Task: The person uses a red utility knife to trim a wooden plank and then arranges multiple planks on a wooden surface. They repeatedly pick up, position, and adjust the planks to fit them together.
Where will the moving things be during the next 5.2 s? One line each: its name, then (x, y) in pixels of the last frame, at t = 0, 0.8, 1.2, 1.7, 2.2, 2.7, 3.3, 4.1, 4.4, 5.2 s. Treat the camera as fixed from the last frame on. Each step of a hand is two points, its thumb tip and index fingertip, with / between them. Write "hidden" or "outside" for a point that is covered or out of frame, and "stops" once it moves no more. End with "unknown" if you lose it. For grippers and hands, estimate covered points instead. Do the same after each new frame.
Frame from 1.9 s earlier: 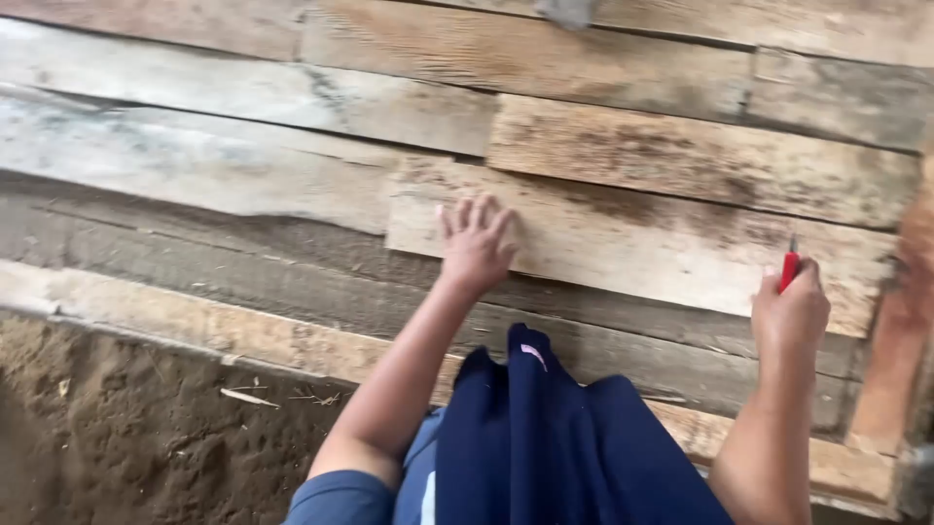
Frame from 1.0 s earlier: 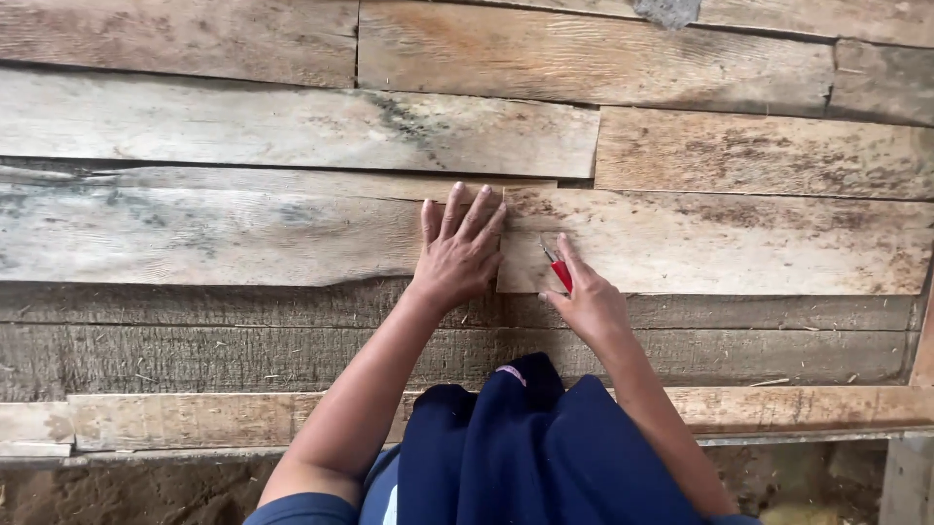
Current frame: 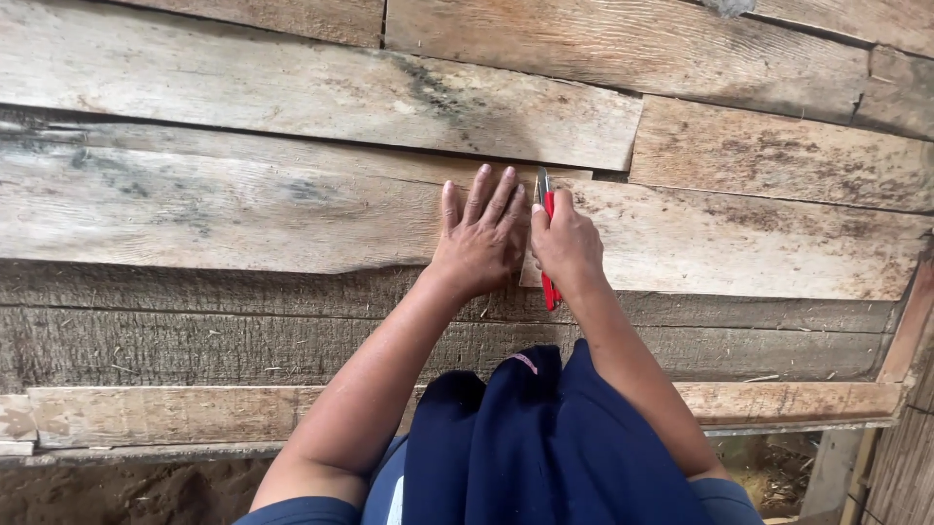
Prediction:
red utility knife: (547, 241) (536, 284) (535, 294) (547, 225) (544, 250) (545, 276) (544, 350) (555, 254) (552, 286) (556, 262)
pale plank with brown speckles: (727, 242) (727, 242) (727, 242) (712, 269) (712, 295) stops
right hand: (539, 209)/(550, 216) (529, 253)/(539, 263) (526, 259)/(539, 265) (543, 227)/(554, 211) (536, 208)/(548, 206) (523, 229)/(534, 231) (522, 298)/(535, 302) (533, 194)/(547, 197) (524, 237)/(536, 238) (534, 213)/(546, 213)

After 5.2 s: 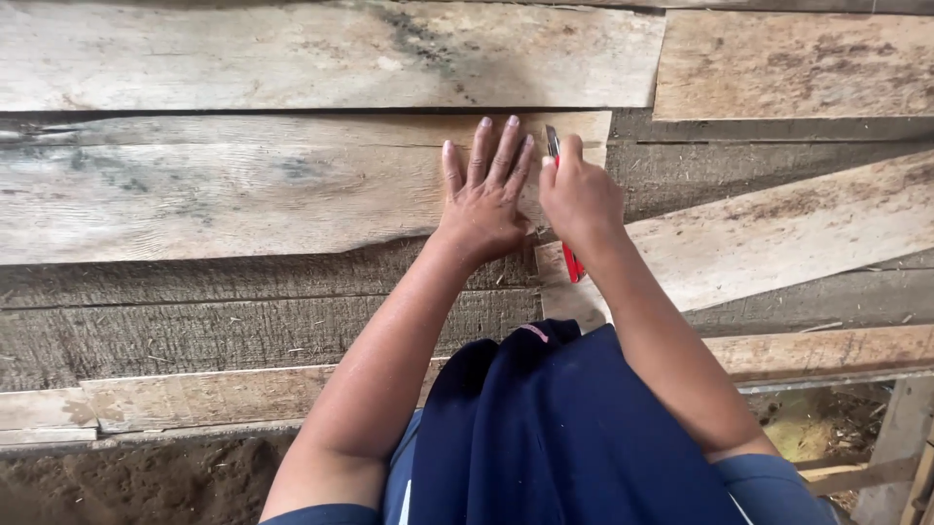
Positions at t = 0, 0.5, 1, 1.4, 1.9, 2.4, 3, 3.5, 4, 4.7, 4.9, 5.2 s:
red utility knife: (565, 216) (569, 207) (565, 286) (573, 339) (544, 316) stops
pale plank with brown speckles: (756, 238) (756, 238) (756, 238) (756, 238) (756, 238) (756, 238) (756, 238) (783, 245) (792, 207) (772, 195) stops
small wood offcut: hidden hidden hidden hidden (572, 166) (516, 135) (466, 323) stops
left hand: (518, 221)/(529, 141) (520, 223)/(525, 141) (529, 192)/(526, 136) (518, 222)/(529, 134) (518, 222)/(529, 137) (527, 226)/(528, 141) (522, 226)/(537, 141) (528, 233)/(537, 143) (519, 222)/(545, 152) (550, 229)/(545, 149) stops
right hand: (543, 162)/(558, 161) (539, 149)/(553, 149) (538, 223)/(550, 219) (547, 273)/(555, 270) (589, 170)/(610, 149) (497, 163)/(506, 161) (580, 268)/(579, 257) (575, 265)/(579, 239) (617, 172)/(630, 150) (643, 252)/(671, 210) stops

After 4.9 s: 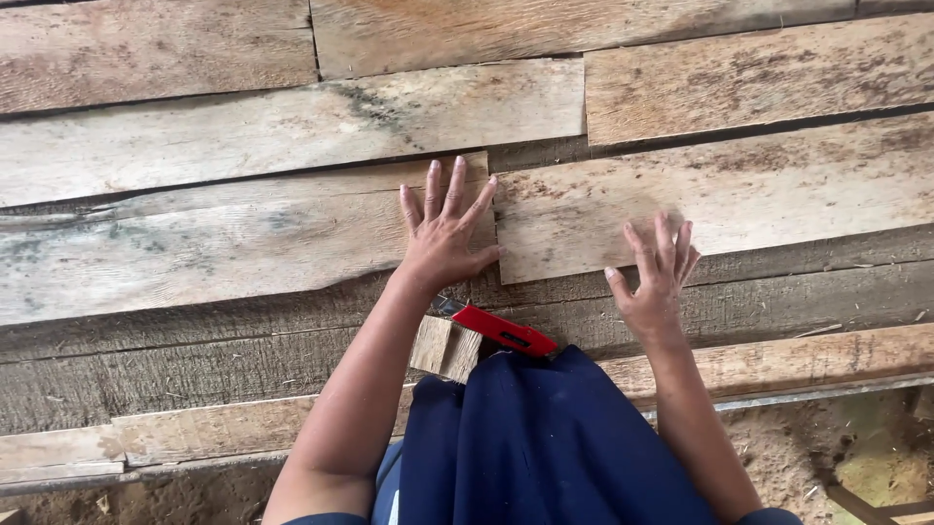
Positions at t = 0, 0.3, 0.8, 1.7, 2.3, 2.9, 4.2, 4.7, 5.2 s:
left hand: (506, 252)/(494, 182) (507, 254)/(495, 181) (510, 253)/(496, 181) (513, 254)/(495, 182) (510, 244)/(497, 180) (510, 246)/(496, 179) (575, 190)/(552, 153) (578, 190)/(547, 152) (586, 190)/(551, 147)
right hand: (610, 265)/(626, 225) (610, 266)/(624, 229) (677, 271)/(694, 269) (643, 261)/(659, 267) (641, 244)/(663, 248) (679, 240)/(673, 251) (842, 183)/(863, 163) outside outside

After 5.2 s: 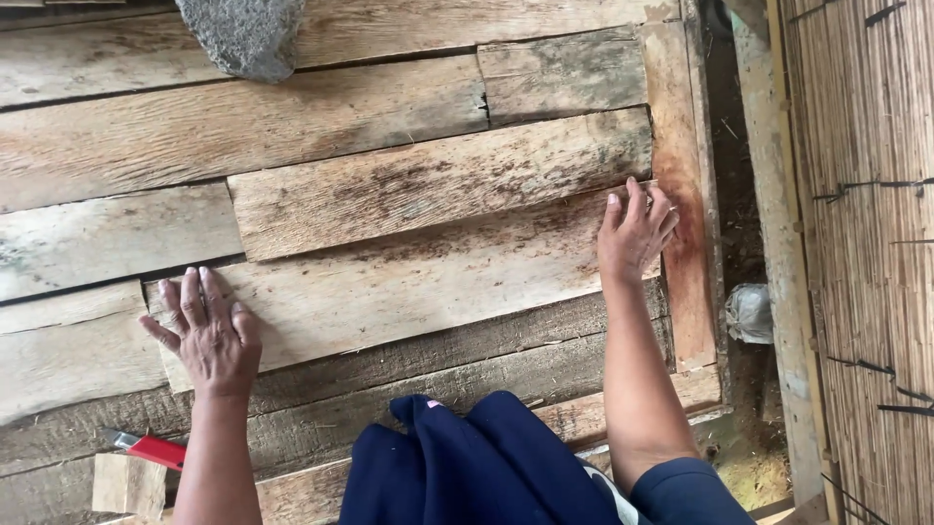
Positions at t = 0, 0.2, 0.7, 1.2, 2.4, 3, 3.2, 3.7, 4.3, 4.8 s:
red utility knife: (155, 451) (155, 451) (155, 451) (155, 451) (155, 451) (155, 451) (155, 451) (155, 451) (151, 465) (116, 507)
pale plank with brown speckles: (412, 287) (413, 287) (416, 283) (422, 284) (475, 238) (476, 238) (475, 240) (476, 238) (453, 213) (453, 213)
small wood offcut: (128, 486) (128, 486) (128, 486) (128, 486) (128, 486) (128, 486) (128, 486) (128, 486) (128, 486) (119, 467)
left hand: (234, 311)/(203, 267) (235, 312)/(205, 269) (237, 313)/(207, 270) (240, 308)/(209, 269) (222, 332)/(209, 288) (195, 392)/(160, 352) (194, 392)/(164, 353) (192, 393)/(165, 349) (112, 409)/(86, 390) (121, 488)/(97, 465)
right hand: (613, 196)/(631, 184) (613, 195)/(631, 184) (615, 196)/(633, 186) (617, 198)/(631, 186) (356, 354)/(342, 331) (325, 357)/(316, 325) (324, 355)/(315, 323) (323, 358)/(317, 323) (218, 454)/(201, 432) (165, 485)/(174, 466)

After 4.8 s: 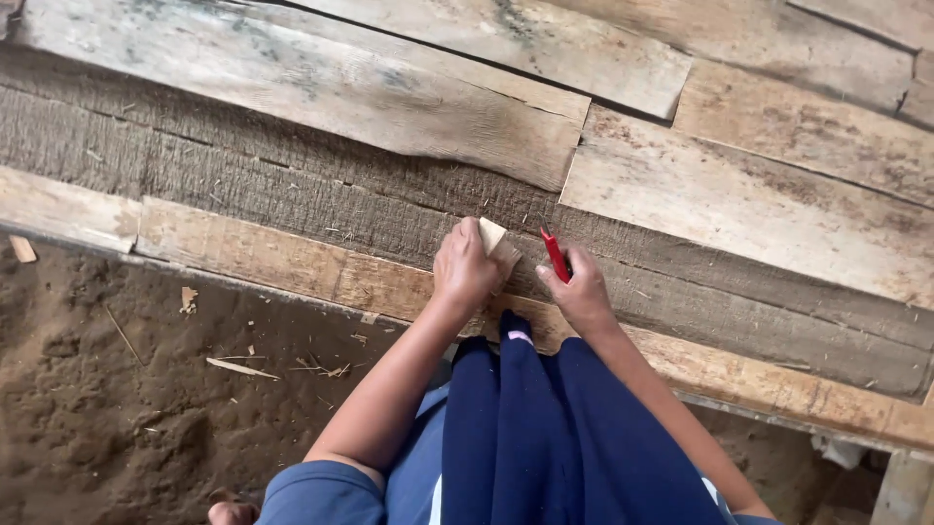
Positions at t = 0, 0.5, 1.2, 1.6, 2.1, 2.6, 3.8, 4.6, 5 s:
red utility knife: (558, 258) (671, 355) (809, 472) (695, 438) (466, 364) (147, 276) (97, 145) stops
small wood offcut: (495, 242) (625, 409) hidden hidden hidden hidden hidden hidden hidden
left hand: (494, 259)/(477, 232) (637, 390)/(635, 325) (685, 479)/(696, 448) (638, 452)/(638, 426) (439, 406)/(442, 383) (139, 348)/(151, 328) outside outside outside
right hand: (537, 272)/(550, 260) (621, 368)/(631, 350) (783, 478)/(785, 458) (667, 444)/(682, 415) (450, 361)/(457, 357) (161, 291)/(178, 249) outside outside outside

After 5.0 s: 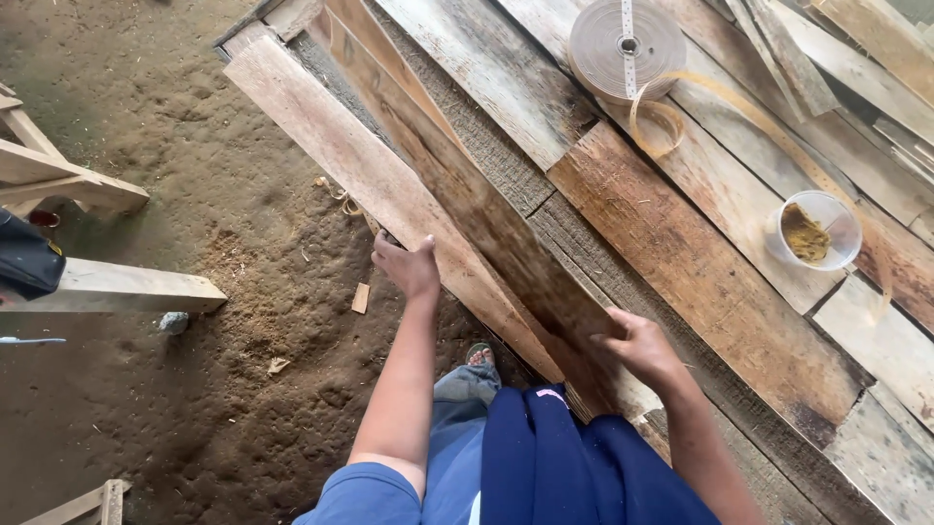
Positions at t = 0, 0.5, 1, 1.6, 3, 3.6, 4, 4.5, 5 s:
long pinkish plank: (391, 197) (376, 196) (391, 190) (488, 193) (445, 141) (484, 164) (484, 164) (493, 176) (495, 180)
bunch of dark stained planks: (482, 211) (447, 222) (452, 207) (602, 183) (525, 207) (459, 242) (497, 305) (508, 335) (508, 335)
left hand: (435, 242)/(384, 234) (417, 245)/(390, 237) (415, 227)/(396, 215) (479, 207)/(464, 209) (480, 175)/(471, 173) (471, 224)/(472, 231) (494, 288)/(491, 318) (469, 163)/(440, 117) (452, 111)/(419, 72)
right hand: (592, 348)/(587, 326) (551, 327)/(550, 302) (560, 333)/(555, 304) (684, 323)/(703, 294) (649, 333)/(638, 305) (625, 333)/(617, 317) (636, 369)/(633, 351) (645, 315)/(662, 328) (641, 305)/(656, 320)

